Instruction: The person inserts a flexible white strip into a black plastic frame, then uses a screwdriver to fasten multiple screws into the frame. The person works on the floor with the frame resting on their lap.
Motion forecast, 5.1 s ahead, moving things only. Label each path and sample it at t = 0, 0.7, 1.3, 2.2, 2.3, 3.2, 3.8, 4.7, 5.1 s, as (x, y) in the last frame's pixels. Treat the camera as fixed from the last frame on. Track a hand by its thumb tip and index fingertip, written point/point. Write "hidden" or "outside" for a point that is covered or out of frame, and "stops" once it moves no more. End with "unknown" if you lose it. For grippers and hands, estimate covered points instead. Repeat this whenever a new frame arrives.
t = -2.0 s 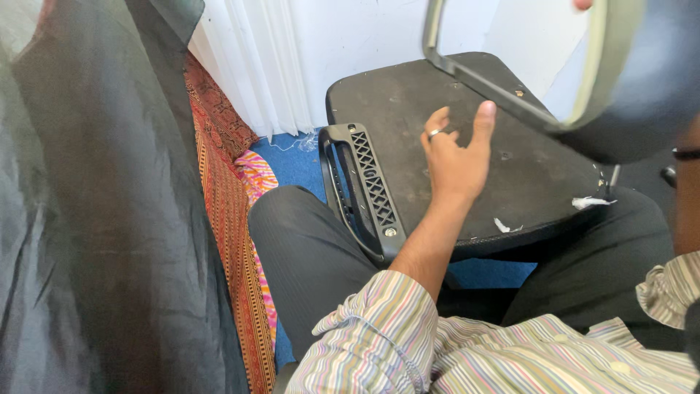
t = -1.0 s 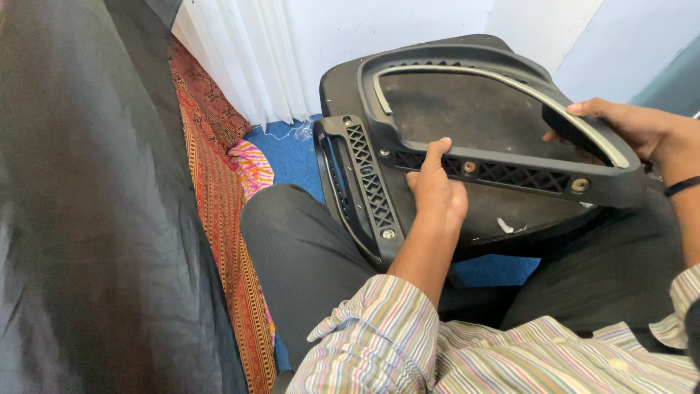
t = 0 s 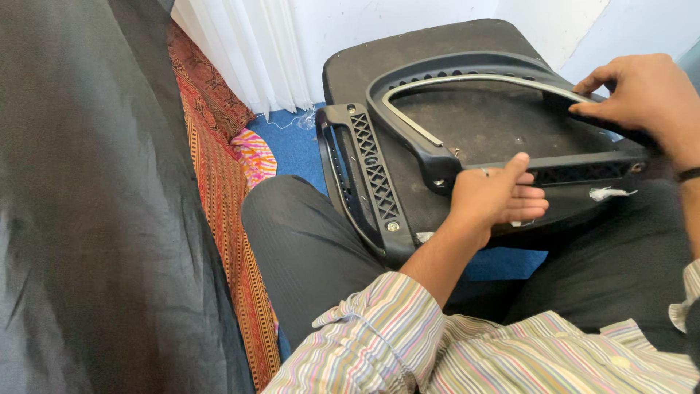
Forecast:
black plastic armrest frame: (503, 126) (501, 122) (503, 128) (502, 130) (502, 131) (505, 124) (503, 125) (485, 156) (487, 156)
flexible white strip: (498, 78) (498, 74) (498, 81) (486, 82) (488, 85) (444, 15) outside outside (552, 34)
black-handled screwdriver: (558, 106) hidden hidden (562, 114) (563, 115) hidden hidden outside (650, 112)
left hand: (521, 155)/(527, 180) (473, 144)/(425, 117) (450, 142)/(424, 124) (451, 118)/(419, 108) (450, 110)/(424, 108) (482, 104)/(461, 67) (453, 117)/(389, 100) (409, 95)/(412, 68) (418, 36)/(420, 37)
right hand: (578, 112)/(584, 90) (564, 105)/(575, 95) (532, 102)/(545, 80) (506, 91)/(512, 77) (508, 90)/(512, 79) outside outside (619, 11)/(643, 1) (571, 59)/(589, 59)

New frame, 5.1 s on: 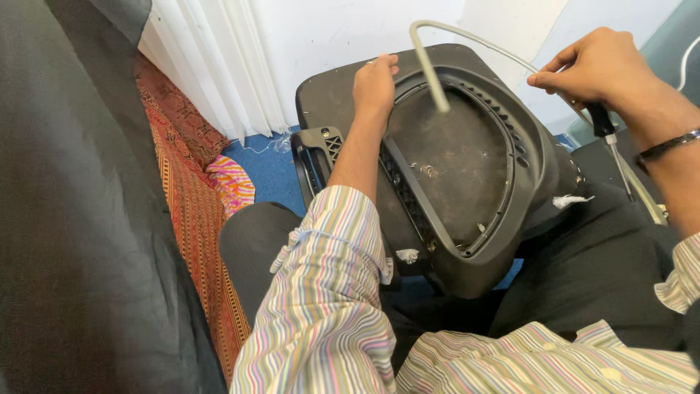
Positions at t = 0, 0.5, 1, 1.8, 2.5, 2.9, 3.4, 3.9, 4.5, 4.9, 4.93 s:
flexible white strip: (514, 58) (450, 67) (493, 69) (526, 111) (509, 135) (513, 137) (513, 135) (513, 142) (512, 136) stops
black-handled screwdriver: (607, 131) (602, 132) (598, 115) (579, 156) (583, 172) (574, 153) (556, 125) (539, 99) (555, 116) (565, 128) (563, 127)
left hand: (389, 60)/(391, 60) (348, 42)/(352, 41) (362, 30)/(380, 23) (389, 92)/(391, 81) (399, 104)/(406, 94) (409, 108)/(409, 102) (413, 94)/(415, 93) (414, 97)/(417, 91) (419, 100)/(425, 87) (467, 97)/(454, 100) (479, 102)/(461, 110)
right hand: (533, 82)/(550, 82) (520, 72)/(528, 82) (533, 27)/(526, 43) (517, 103)/(518, 97) (510, 133)/(518, 126) (501, 132)/(512, 120) (496, 116)/(509, 109) (455, 99)/(468, 95) (470, 76)/(483, 69) (487, 109)/(511, 120) (488, 109)/(511, 120)

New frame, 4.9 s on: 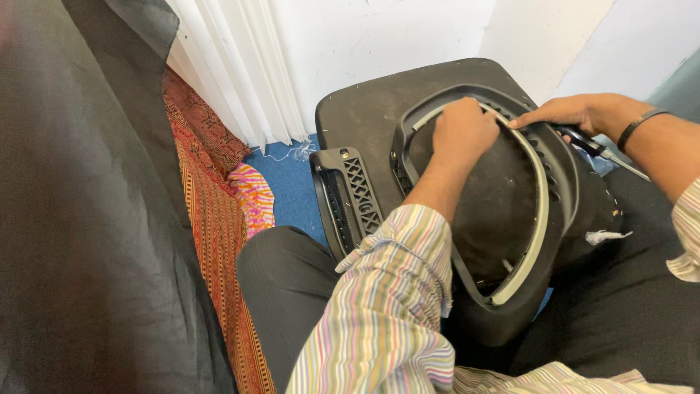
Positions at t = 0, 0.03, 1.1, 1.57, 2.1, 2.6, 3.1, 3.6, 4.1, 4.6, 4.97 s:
black plastic armrest frame: (488, 206) (488, 206) (478, 211) (476, 228) (473, 222) (475, 216) (469, 206) (480, 201) (485, 202) (489, 200) (491, 200)
flexible white strip: (536, 159) (537, 159) (532, 170) (528, 182) (523, 178) (525, 172) (519, 161) (534, 167) (537, 168) stops
black-handled screwdriver: (599, 150) (597, 149) (598, 190) (603, 212) (609, 244) (611, 225) (613, 208) (615, 191) (609, 173) (620, 180) (609, 214)
left hand: (492, 119)/(477, 121) (505, 123)/(486, 131) (548, 215)/(524, 230) (485, 293)/(473, 292) (495, 306)/(466, 296) (493, 309)/(475, 297) (491, 294)/(476, 285) (411, 127)/(414, 126) (414, 132)/(417, 127) (418, 133)/(433, 107) (421, 127)/(434, 104)
right hand: (513, 128)/(539, 140) (513, 128)/(538, 140) (515, 143)/(528, 128) (513, 277)/(523, 264) (509, 269)/(521, 255) (517, 268)/(517, 249) (530, 227)/(525, 210) (515, 207)/(533, 197) (526, 140)/(550, 128) (533, 153)/(559, 155) (545, 141)/(536, 151)

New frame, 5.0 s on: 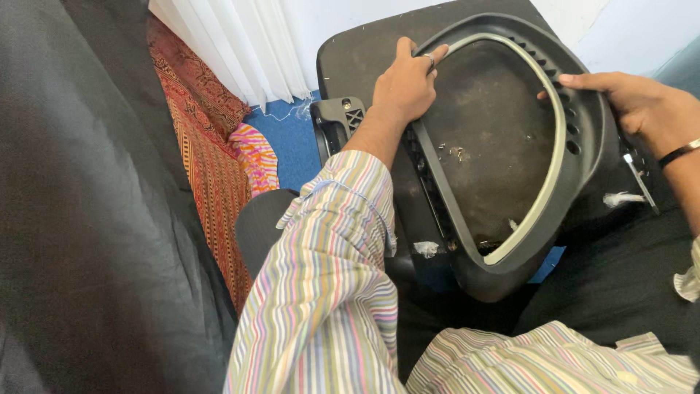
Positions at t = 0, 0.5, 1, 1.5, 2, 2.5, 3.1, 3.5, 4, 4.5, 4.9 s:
black plastic armrest frame: (503, 151) (570, 67) outside (544, 123) (503, 136) (491, 138) (493, 133) (494, 138) stops
flexible white strip: (559, 115) (622, 99) outside hidden hidden hidden hidden hidden hidden hidden hidden
black-handled screwdriver: (630, 162) hidden hidden hidden hidden hidden (657, 201) (606, 187) (555, 173) (515, 162) (512, 144)
small metal screw: hidden hidden hidden hidden hidden hidden hidden hidden (450, 168) (436, 174) (437, 169)
right hand: (565, 84)/(554, 97) (601, 37)/(595, 42) (616, 21)/outside (600, 116)/(589, 81) (568, 145)/(555, 109) (565, 121)/(554, 114) (470, 242)/(445, 182) (472, 169)/(465, 164) (450, 172)/(454, 162) (438, 173)/(442, 175) (445, 165)/(449, 166)

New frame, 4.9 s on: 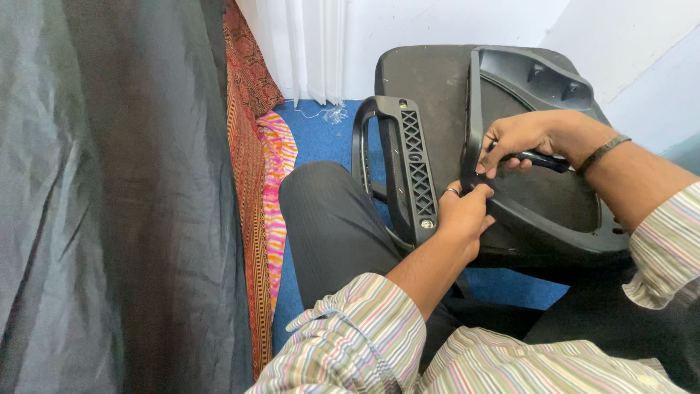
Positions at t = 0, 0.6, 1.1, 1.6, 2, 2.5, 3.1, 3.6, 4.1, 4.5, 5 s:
black-handled screwdriver: (552, 163) (568, 139) (554, 121) (531, 101) (527, 104) (527, 106) (526, 108) (534, 114) (534, 109) (525, 109) (526, 113)
right hand: (487, 171)/(489, 174) (501, 112)/(513, 119) (548, 115)/(568, 62) (529, 89)/(562, 37) (520, 97)/(550, 40) (529, 79)/(549, 42) (555, 69)/(550, 49) (539, 69)/(551, 62) (536, 75)/(548, 50) (527, 72)/(537, 42) (544, 84)/(543, 59)

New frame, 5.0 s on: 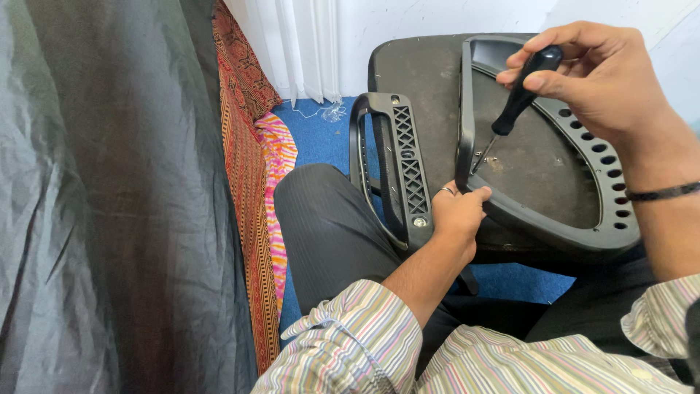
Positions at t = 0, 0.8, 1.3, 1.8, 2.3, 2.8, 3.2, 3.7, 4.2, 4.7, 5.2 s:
black-handled screwdriver: (513, 109) (510, 103) (508, 102) (498, 99) (494, 105) (502, 106) (507, 102) (505, 102) (503, 103) (512, 107) (513, 100)
right hand: (529, 80)/(528, 55) (511, 87)/(516, 38) (509, 76)/(526, 29) (493, 79)/(515, 37) (486, 87)/(500, 44) (505, 77)/(513, 42) (511, 78)/(526, 40) (503, 81)/(518, 31) (506, 86)/(529, 42) (505, 93)/(548, 48) (513, 86)/(555, 36)

